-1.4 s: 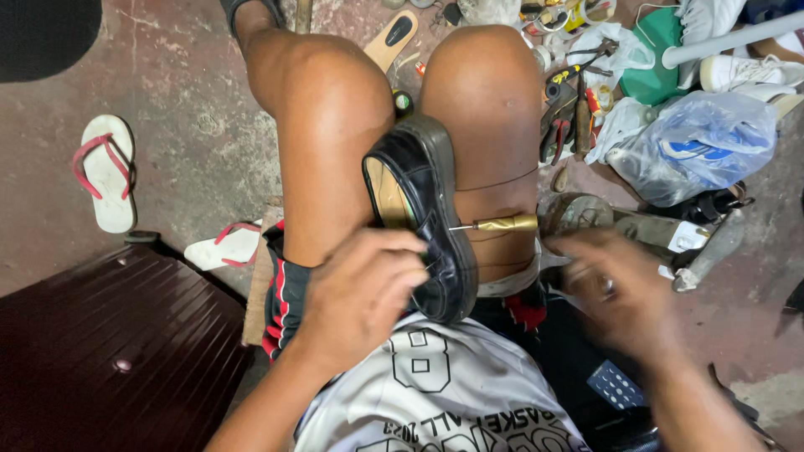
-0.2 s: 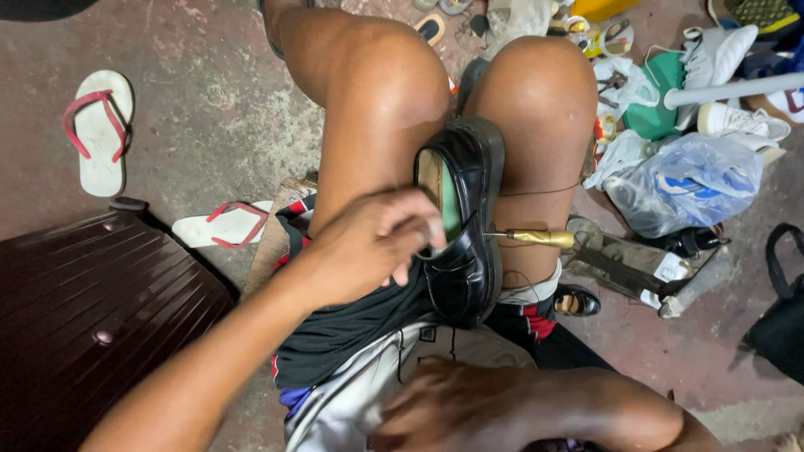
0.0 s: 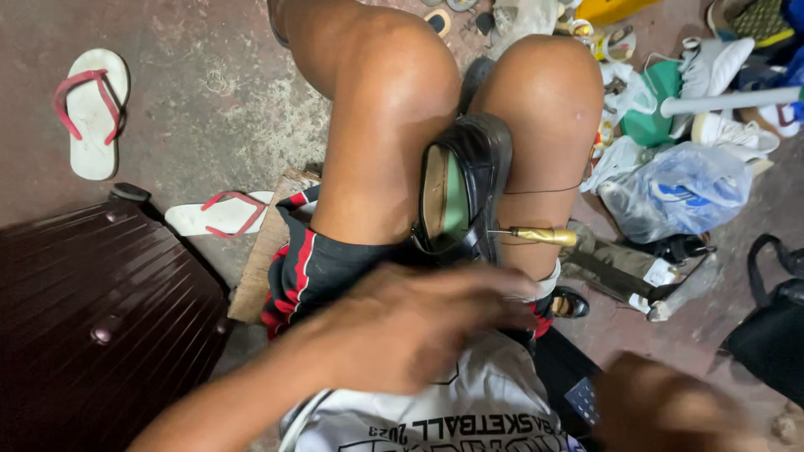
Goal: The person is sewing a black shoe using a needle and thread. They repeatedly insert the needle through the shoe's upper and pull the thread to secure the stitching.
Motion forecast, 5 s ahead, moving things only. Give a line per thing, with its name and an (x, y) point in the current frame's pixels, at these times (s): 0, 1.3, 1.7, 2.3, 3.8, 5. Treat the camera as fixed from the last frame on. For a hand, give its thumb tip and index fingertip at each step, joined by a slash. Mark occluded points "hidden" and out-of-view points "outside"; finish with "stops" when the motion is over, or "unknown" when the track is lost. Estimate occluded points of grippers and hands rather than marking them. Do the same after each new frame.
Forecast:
black leather shoe with thick sole: (467, 201) (474, 222) (487, 219) (475, 217) (473, 220) (458, 215)
gold-handled stitching awl: (541, 235) (527, 248) (540, 249) (529, 246) (525, 250) (515, 246)
dark sewing thread: (540, 191) hidden (571, 208) (570, 197) (549, 207) (535, 203)
left hand: (478, 316)/(505, 306) (450, 261)/(447, 259) (452, 217)/(454, 219) (438, 241)/(446, 230) (456, 248)/(442, 265) (430, 264)/(440, 270)
right hand: outside/(568, 419) (522, 255)/(533, 235) (528, 257)/(532, 237) (516, 254)/(521, 233) (519, 258)/(516, 240) (506, 254)/(505, 236)

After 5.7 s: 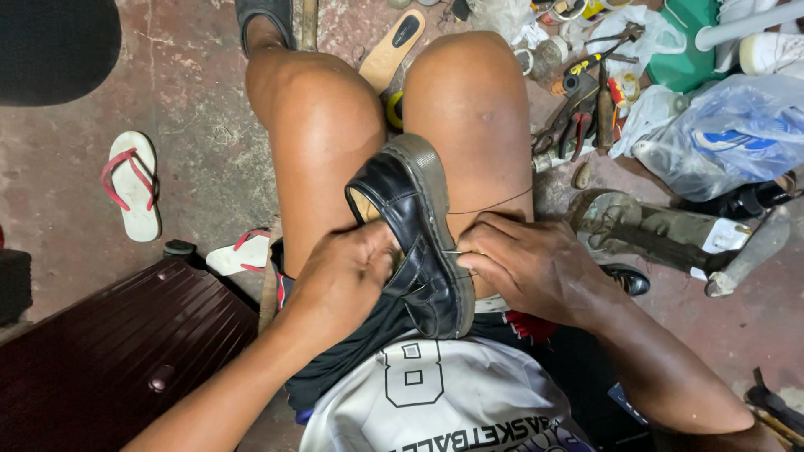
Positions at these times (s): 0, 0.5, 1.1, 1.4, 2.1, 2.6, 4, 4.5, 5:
black leather shoe with thick sole: (417, 234) (418, 233) (415, 231) (413, 219) (413, 215) (417, 231) stops
gold-handled stitching awl: (460, 254) (459, 256) hidden hidden (509, 303) (548, 277) hidden (487, 282) (485, 279)
dark sewing thread: (492, 205) (491, 207) (484, 242) (489, 253) (497, 203) (488, 212) (483, 247) (491, 233) (488, 232)
left hand: (389, 253)/(392, 256) (403, 260)/(407, 257) (404, 257)/(405, 253) (419, 283)/(414, 272) (433, 279)/(457, 227) (458, 287)/(442, 207) (410, 298)/(396, 242) (422, 269)/(418, 279) (425, 275)/(421, 284)
right hand: (467, 267)/(469, 256) (477, 275)/(470, 261) (494, 250)/(541, 234) (514, 263)/(560, 259) (485, 312)/(491, 296) (498, 283)/(500, 279) (536, 285)/(511, 250) (434, 299)/(461, 239) (436, 299)/(460, 240)

